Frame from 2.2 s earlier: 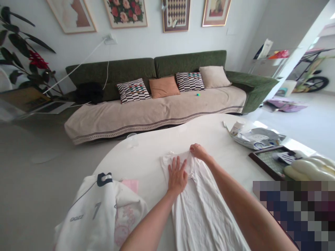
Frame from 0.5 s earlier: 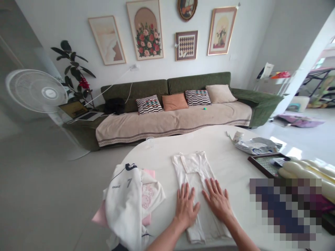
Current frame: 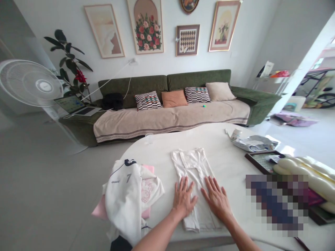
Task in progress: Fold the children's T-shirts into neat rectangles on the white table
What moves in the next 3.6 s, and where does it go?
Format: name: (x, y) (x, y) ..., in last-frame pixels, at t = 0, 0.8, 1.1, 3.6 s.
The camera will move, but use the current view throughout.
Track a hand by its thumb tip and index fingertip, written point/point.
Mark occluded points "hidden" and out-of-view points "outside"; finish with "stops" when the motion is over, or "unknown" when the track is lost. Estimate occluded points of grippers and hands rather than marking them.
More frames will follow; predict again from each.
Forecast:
left hand: (198, 197)/(194, 182) (191, 183)/(187, 171) unknown

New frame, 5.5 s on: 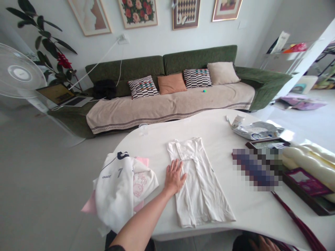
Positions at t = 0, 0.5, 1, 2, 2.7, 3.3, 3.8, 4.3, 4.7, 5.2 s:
white T-shirt with cartoon print: (197, 181) (197, 181) (197, 181) (191, 198) (190, 185) (189, 192) (192, 205) (190, 193) (190, 179) (189, 175)

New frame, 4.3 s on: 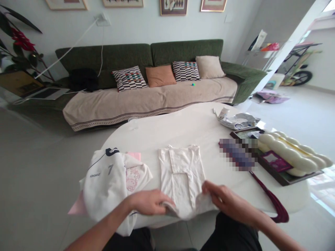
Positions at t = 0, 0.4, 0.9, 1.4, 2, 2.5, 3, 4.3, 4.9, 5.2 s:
white T-shirt with cartoon print: (183, 181) (182, 169) (181, 166) (181, 165) (182, 165) (182, 165) (181, 169) (188, 170) (183, 172) (186, 172)
left hand: (165, 211)/(177, 211) (171, 153)/(171, 153) (165, 151)/(165, 153) (164, 168)/(161, 162) (174, 161)/(173, 151) (177, 161)/(171, 149) (165, 153)/(165, 149) (172, 164)/(175, 158) (199, 199)/(195, 194) (184, 173)/(182, 163)
right hand: (212, 196)/(203, 194) (190, 153)/(188, 148) (190, 147)/(187, 144) (174, 162)/(175, 152) (175, 162)/(175, 151) (190, 151)/(195, 144) (190, 155)/(194, 148) (169, 195)/(166, 185) (199, 167)/(193, 161) (190, 171)/(190, 161)

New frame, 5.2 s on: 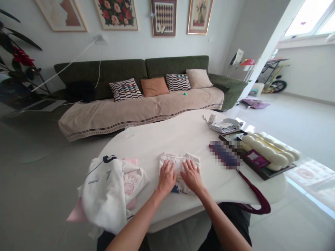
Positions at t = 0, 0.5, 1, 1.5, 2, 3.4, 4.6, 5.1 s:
white T-shirt with cartoon print: (180, 173) (179, 173) (179, 173) (179, 173) (181, 156) (199, 132) stops
white jersey with navy number 7: (105, 191) (105, 191) (105, 191) (105, 191) (105, 191) (105, 191) (152, 164) (160, 184)
left hand: (178, 174)/(176, 165) (175, 172)/(172, 160) (177, 170)/(173, 157) (163, 162)/(161, 153) (159, 170)/(158, 163) (158, 170)/(158, 163) (132, 161)/(137, 157) (158, 203)/(158, 197)

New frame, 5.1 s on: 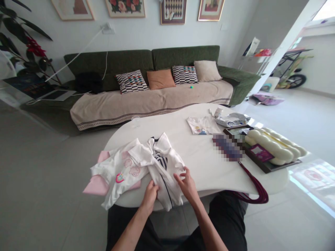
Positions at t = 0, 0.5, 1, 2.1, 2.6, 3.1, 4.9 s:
white jersey with navy number 7: (163, 169) (168, 175) (171, 179) (179, 179) (175, 174) (182, 147) (181, 161)
left hand: (160, 185)/(161, 180) (149, 188)/(147, 185) (146, 195)/(148, 189) (118, 195)/(117, 182) (123, 119)/(120, 113) (142, 169)/(145, 164) (144, 141)/(141, 139)
right hand: (176, 175)/(181, 170) (191, 194)/(190, 186) (213, 193)/(210, 184) (252, 198)/(254, 192) (236, 113)/(238, 109) unknown

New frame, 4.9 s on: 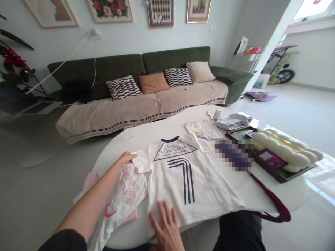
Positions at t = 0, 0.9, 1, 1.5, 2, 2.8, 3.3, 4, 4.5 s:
white jersey with navy number 7: (183, 178) (191, 179) (193, 180) (192, 181) (192, 181) (192, 181) (190, 179) (188, 177) (180, 182)
left hand: (139, 156)/(136, 153) (171, 139)/(171, 138) (174, 141)/(174, 139) (175, 153)/(172, 145) (175, 159)/(171, 149) (174, 160)/(170, 150) (174, 159)/(170, 149) (173, 159)/(170, 150) (169, 163)/(168, 151)
right hand: (154, 239)/(150, 215) (182, 209)/(183, 201) (182, 209)/(183, 201) (174, 211)/(171, 194) (166, 223)/(165, 200) (204, 158)/(203, 158) unknown

